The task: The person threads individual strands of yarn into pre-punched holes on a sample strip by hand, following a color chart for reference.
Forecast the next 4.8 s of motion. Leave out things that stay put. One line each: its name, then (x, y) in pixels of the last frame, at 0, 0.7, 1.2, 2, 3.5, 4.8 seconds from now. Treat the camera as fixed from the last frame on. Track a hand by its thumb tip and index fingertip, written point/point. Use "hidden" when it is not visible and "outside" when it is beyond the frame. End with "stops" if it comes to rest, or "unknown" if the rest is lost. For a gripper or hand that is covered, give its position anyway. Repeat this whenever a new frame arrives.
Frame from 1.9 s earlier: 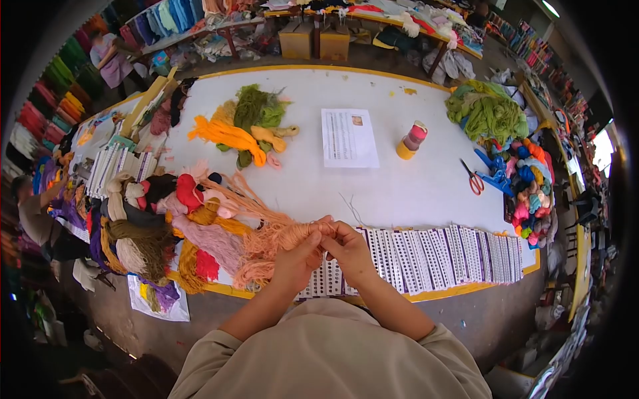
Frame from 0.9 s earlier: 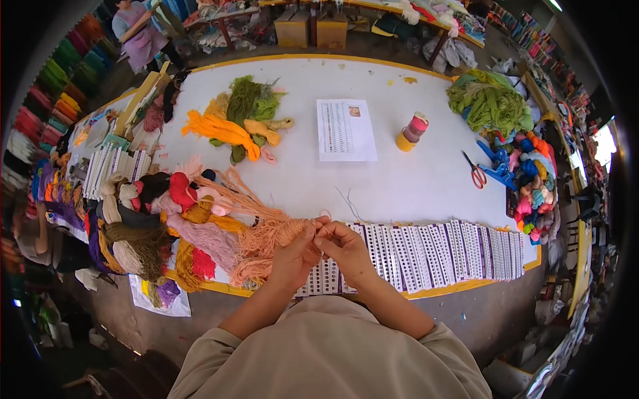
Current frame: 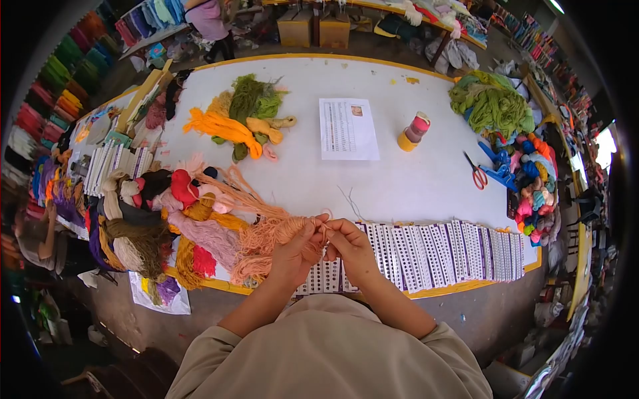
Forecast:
peach yarn bundle: (270, 232) (268, 241) (253, 233) (279, 221) (285, 211) (259, 243)
peach yarn strand: hidden hidden (377, 239) (398, 221) (317, 222) hidden
left hand: (308, 225)/(319, 223) (308, 233)/(323, 229) (206, 218)/(208, 220) (332, 227)/(328, 230) (292, 214)/(295, 215) (294, 249)/(309, 239)
right hand: (330, 231)/(323, 231) (320, 242)/(318, 237) (451, 230)/(445, 231) (341, 223)/(341, 223) (339, 226)/(339, 229) (309, 254)/(308, 250)

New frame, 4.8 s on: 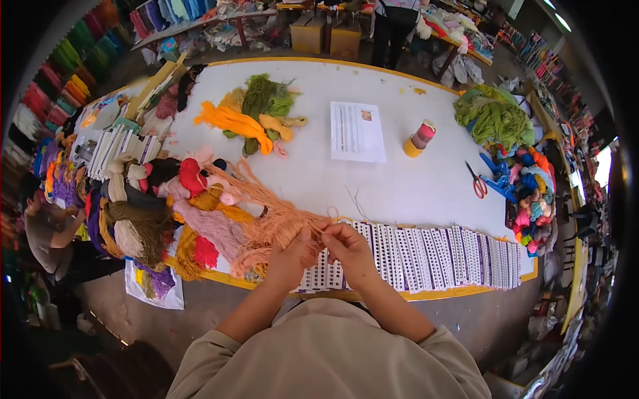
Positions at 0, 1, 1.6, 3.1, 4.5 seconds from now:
peach yarn bundle: (275, 225) (274, 235) (277, 234) (261, 223) (300, 209)
peach yarn strand: hidden hidden hidden (444, 267) (410, 234)
left hand: (310, 232)/(323, 225) (309, 238)/(330, 230) (312, 238)/(332, 230) (217, 207)/(225, 204) (355, 229)/(356, 230)
right hand: (324, 238)/(322, 235) (328, 245)/(326, 245) (329, 245)/(328, 245) (493, 244)/(492, 241) (355, 223)/(353, 222)

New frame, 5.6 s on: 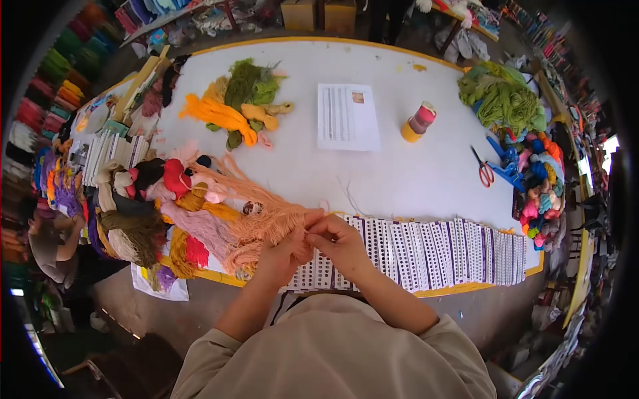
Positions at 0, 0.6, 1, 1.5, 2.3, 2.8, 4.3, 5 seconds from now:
peach yarn bundle: (268, 221) (245, 246) (251, 247) (258, 247) (240, 238) (237, 227) (278, 239) (283, 214)
peach yarn strand: hidden hidden hidden hidden (398, 254) (397, 235) (346, 230) (424, 227)
left hand: (298, 228)/(317, 219) (282, 248)/(296, 239) (276, 243)/(304, 243) (296, 251)/(318, 240) (191, 214)/(197, 213) (169, 202)/(178, 200) (336, 262)/(342, 266) (342, 215)/(341, 221)
right hand: (309, 237)/(311, 233) (307, 255)/(306, 256) (323, 248)/(318, 250) (313, 258)/(311, 254) (502, 243)/(502, 245) (513, 227)/(511, 230) (353, 254)/(360, 252) (363, 215)/(364, 214)

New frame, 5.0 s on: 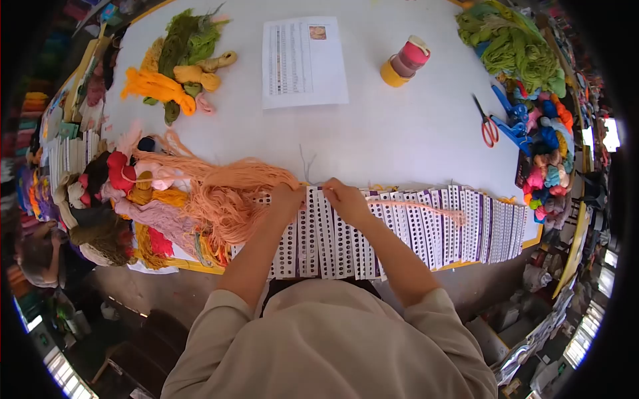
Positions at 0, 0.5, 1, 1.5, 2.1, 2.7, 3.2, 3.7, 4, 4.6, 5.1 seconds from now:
peach yarn bundle: (232, 195) (239, 189) (245, 188) (241, 192) (201, 191) (177, 263) (170, 294) (171, 305) (170, 306) (176, 301) (210, 216)
peach yarn strand: (409, 204) (409, 197) (408, 201) (407, 199) (276, 183) hidden hidden hidden hidden hidden hidden
left hand: (304, 188)/(305, 194) (307, 196)/(302, 200) (299, 191)/(303, 192) (312, 205)/(310, 204) (153, 185)/(158, 182) (224, 281)/(246, 255) (215, 311)/(244, 291) (219, 324)/(257, 305) (218, 324)/(256, 305) (232, 322)/(259, 302) (145, 206)/(148, 210)
right hand: (327, 191)/(329, 188) (315, 189)/(318, 184) (318, 190)/(318, 189) (315, 197)/(312, 193) (315, 194)/(316, 194) (249, 290)/(251, 282) (253, 313)/(253, 306) (254, 327)/(252, 323) (269, 324)/(265, 319) (261, 327)/(259, 323) (467, 222)/(469, 226)

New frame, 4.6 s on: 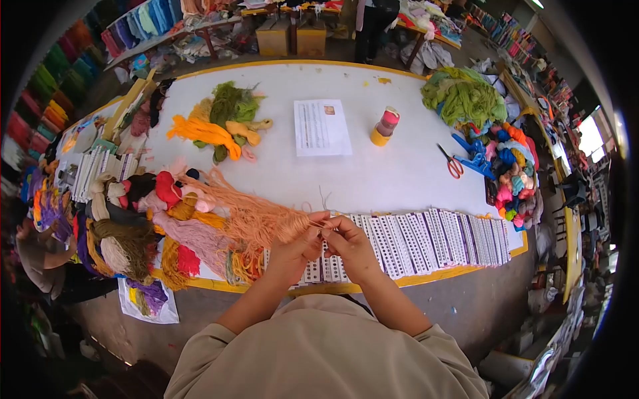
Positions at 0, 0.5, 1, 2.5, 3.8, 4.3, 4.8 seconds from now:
peach yarn bundle: (262, 219) (257, 221) (277, 205) (283, 209) (295, 196) (281, 204) (287, 213)
peach yarn strand: hidden (380, 220) (418, 211) (404, 207) hidden hidden hidden
left hand: (307, 225)/(323, 217) (205, 203)/(207, 206) (326, 212)/(325, 217) (340, 224)/(339, 223) (329, 202)/(336, 197) (312, 207)/(329, 204) (318, 215)/(338, 210)
right hand: (327, 228)/(324, 230) (443, 212)/(444, 213) (380, 208)/(376, 210) (341, 215)/(337, 216) (337, 210)/(334, 208) (337, 215)/(334, 215) (346, 220)/(344, 221)

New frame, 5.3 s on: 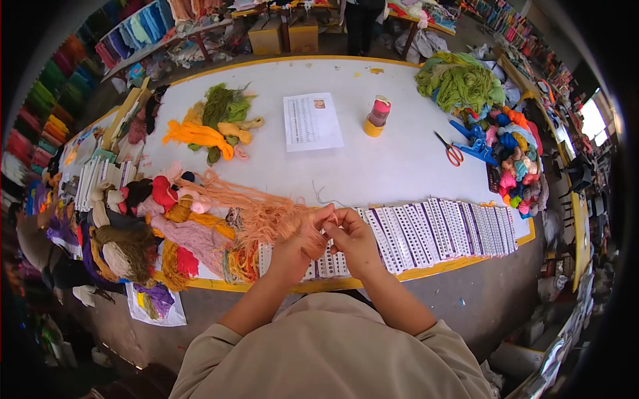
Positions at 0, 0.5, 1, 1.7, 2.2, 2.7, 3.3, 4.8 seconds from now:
peach yarn bundle: (268, 216) (263, 225) (271, 211) (257, 225) (287, 208) (290, 202) (290, 204) (277, 195)
peach yarn strand: hidden hidden hidden (395, 214) (396, 212) (396, 198) (384, 210) hidden
left hand: (305, 220)/(329, 213) (301, 228)/(324, 217) (311, 210)/(331, 203) (182, 219)/(185, 219) (330, 208)/(330, 213) (336, 206)/(336, 211) (340, 213)/(340, 216) (323, 200)/(330, 199)
right hand: (329, 223)/(326, 222) (318, 234)/(317, 235) (328, 222)/(329, 223) (467, 202)/(468, 203) (343, 205)/(344, 205) (341, 206)/(341, 208) (339, 207)/(338, 210) (336, 204)/(335, 206)

